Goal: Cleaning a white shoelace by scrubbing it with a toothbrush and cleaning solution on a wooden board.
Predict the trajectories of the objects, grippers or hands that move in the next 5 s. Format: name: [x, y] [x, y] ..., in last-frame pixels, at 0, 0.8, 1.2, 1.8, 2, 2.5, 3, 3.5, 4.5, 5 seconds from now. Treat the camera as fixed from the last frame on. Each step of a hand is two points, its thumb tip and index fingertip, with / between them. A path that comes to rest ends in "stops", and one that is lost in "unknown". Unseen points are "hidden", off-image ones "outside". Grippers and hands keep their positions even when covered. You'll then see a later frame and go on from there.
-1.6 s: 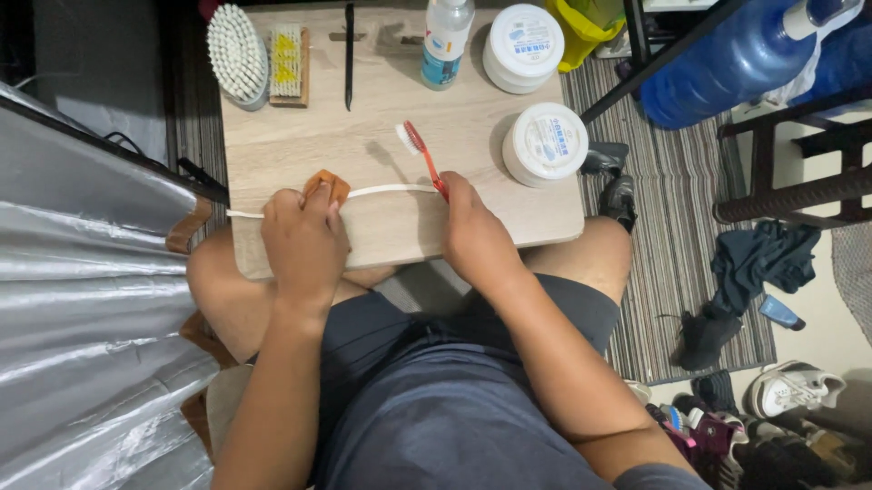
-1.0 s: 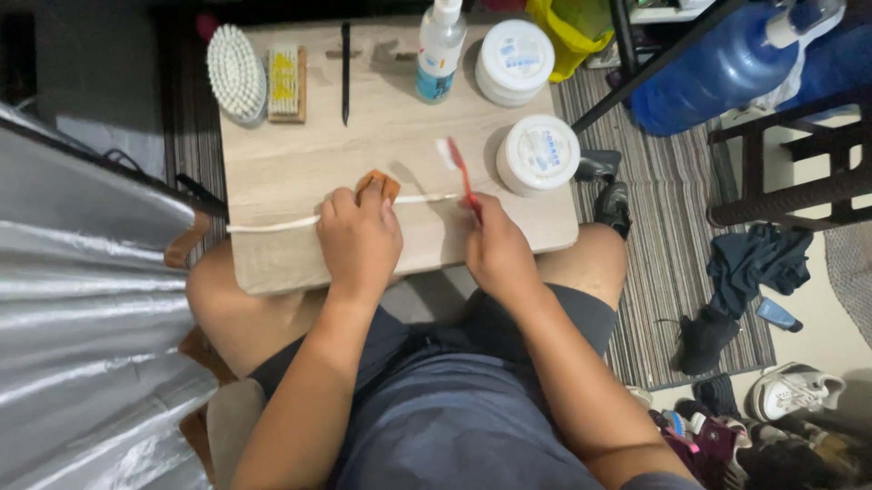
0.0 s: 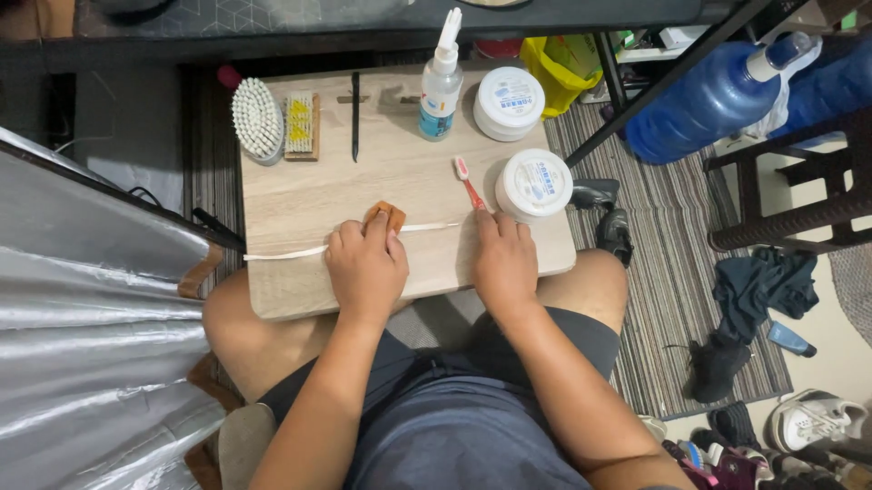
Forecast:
spray bottle with blue label: [440, 91] [437, 91] [479, 243] [481, 320] [475, 310] [471, 306] [468, 301] [476, 304] [424, 117] [428, 122]
right hand: [482, 241]/[479, 213] [430, 105]/[460, 45] [483, 264]/[485, 164] [465, 275]/[449, 261] [456, 269]/[443, 256] [449, 264]/[441, 258] [444, 257]/[436, 253] [451, 258]/[449, 254] [428, 110]/[452, 71] [471, 243]/[486, 227]

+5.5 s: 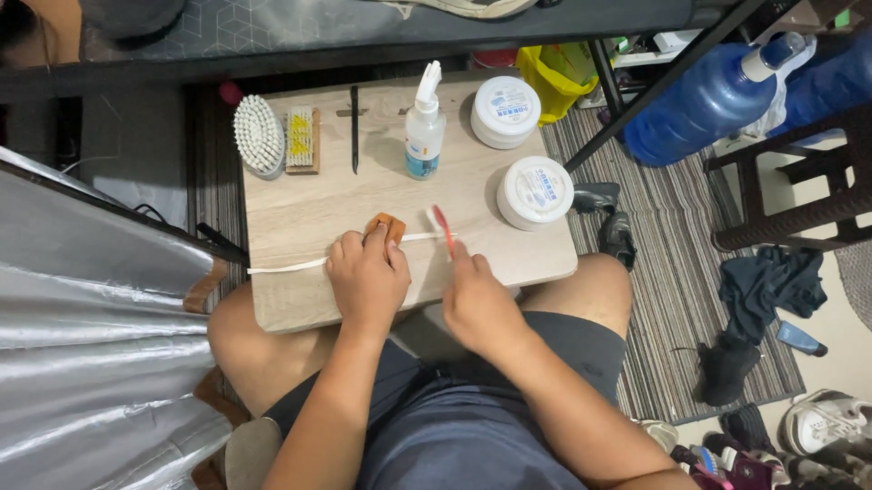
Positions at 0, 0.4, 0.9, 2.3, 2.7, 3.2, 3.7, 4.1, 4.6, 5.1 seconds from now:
red toothbrush: [450, 242] [431, 270] [460, 251] [455, 249] [436, 260] [440, 261] [459, 245] [474, 239] [469, 242] [452, 250]
white shoelace: [323, 261] [331, 260] [339, 263] [346, 270] [335, 269] stops
left hand: [393, 244]/[384, 226] [395, 248]/[380, 231] [413, 256]/[388, 234] [413, 252]/[414, 230] [404, 262]/[404, 235] stops
right hand: [455, 289]/[458, 247] [449, 305]/[440, 270] [473, 280]/[468, 258] [471, 277]/[461, 258] [457, 288]/[441, 267] [458, 292]/[448, 275] [474, 278]/[467, 254] [486, 270]/[479, 249] [484, 272]/[476, 252] [470, 280]/[460, 261]

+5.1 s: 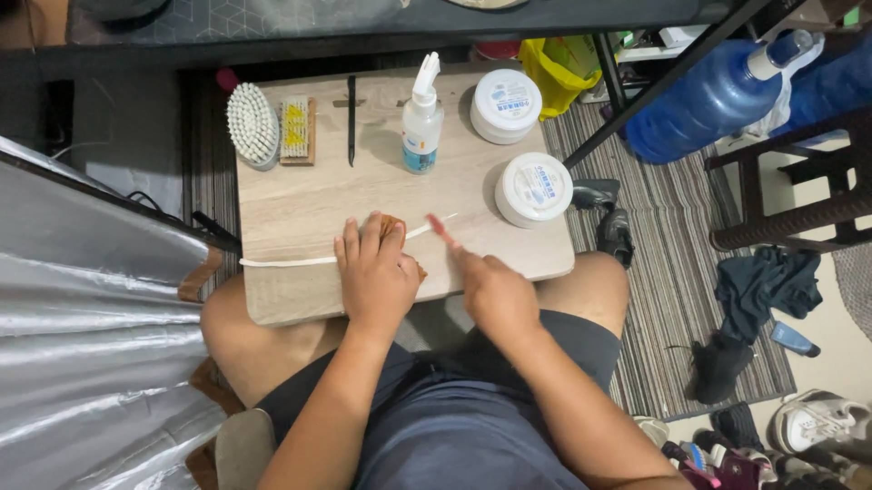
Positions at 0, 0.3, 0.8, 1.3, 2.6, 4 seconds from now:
red toothbrush: [451, 244] [444, 246] [435, 248] [430, 249] [429, 255] [444, 238]
right hand: [469, 275]/[460, 255] [465, 283]/[452, 258] [453, 284]/[442, 265] [444, 282]/[445, 275] [439, 287]/[439, 272] [458, 271]/[455, 252]

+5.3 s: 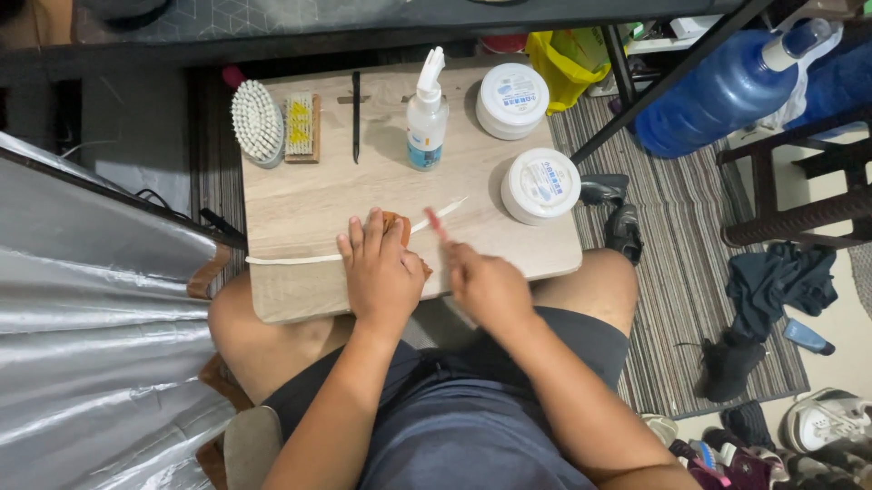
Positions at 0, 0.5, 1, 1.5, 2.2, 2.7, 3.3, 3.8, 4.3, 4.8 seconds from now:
red toothbrush: [444, 238] [444, 240] [449, 233] [429, 256] [460, 230] [461, 228] [472, 225] stops
folded orange cloth: [398, 227] [396, 227] [391, 229] [397, 234] [416, 271] stops
left hand: [400, 252]/[398, 223] [400, 252]/[397, 222] [386, 248]/[387, 221] [402, 258]/[395, 228] [448, 287]/[393, 223] [420, 298]/[393, 223] [414, 290]/[395, 224] stops
right hand: [455, 269]/[455, 259] [458, 269]/[454, 256] [464, 257]/[458, 247] [441, 278]/[434, 263] [473, 254]/[471, 244] [472, 249]/[468, 238] [483, 252]/[481, 242] [479, 249]/[475, 237] stops

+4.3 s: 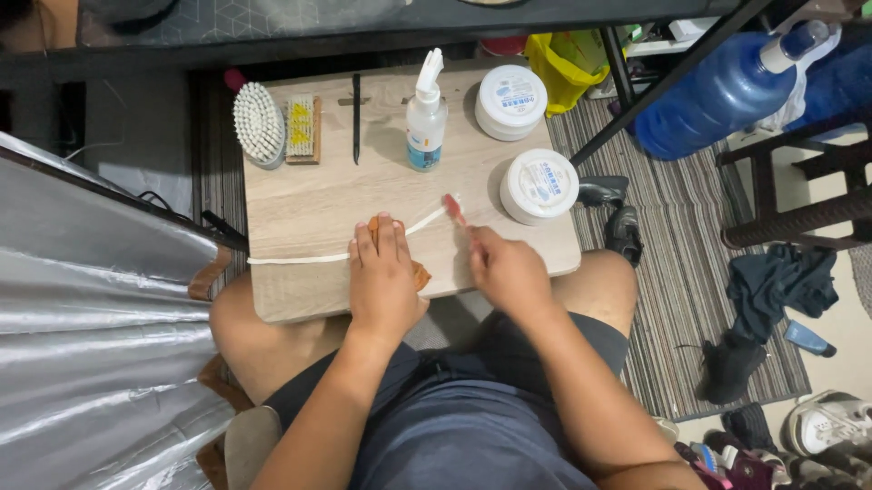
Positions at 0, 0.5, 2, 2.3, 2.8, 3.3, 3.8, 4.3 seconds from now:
red toothbrush: [465, 229] [467, 225] [454, 225] [463, 227] [465, 224] [486, 203] [487, 193] hidden
right hand: [477, 252]/[472, 239] [477, 249]/[475, 235] [463, 249]/[463, 239] [471, 254]/[471, 241] [472, 249]/[471, 237] [487, 232]/[490, 211] [492, 226]/[490, 205] [416, 138]/[474, 74]

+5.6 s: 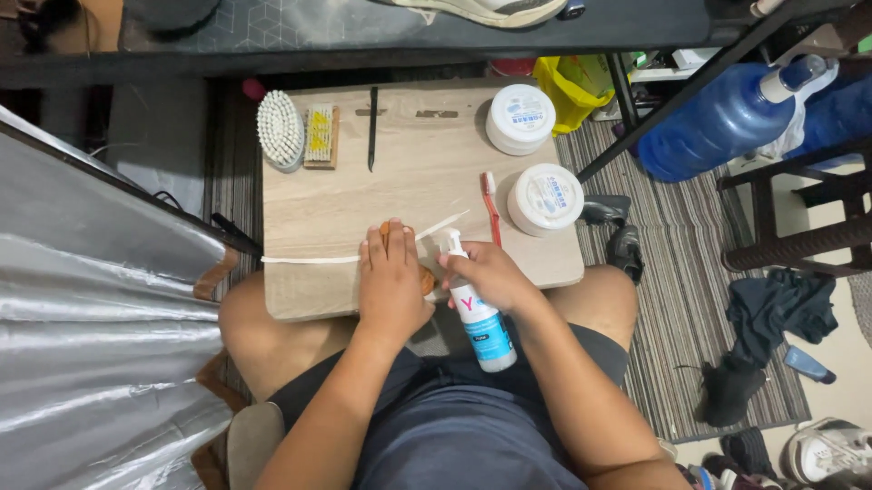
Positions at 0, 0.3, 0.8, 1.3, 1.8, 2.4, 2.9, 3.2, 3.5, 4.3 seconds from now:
red toothbrush: [493, 218] [493, 218] [493, 218] [493, 218] hidden hidden [492, 208] [453, 259] [451, 260] [477, 235]
spray bottle with blue label: [476, 308] [480, 303] [491, 296] [492, 274] [438, 131] stops
right hand: [448, 260]/[445, 268] [456, 256]/[450, 261] [470, 245]/[465, 253] [473, 222]/[466, 221] [426, 104]/[455, 61] [456, 188]/[476, 163] [500, 232]/[506, 228] [471, 283]/[457, 251] [462, 281]/[454, 256] [486, 256]/[479, 238]

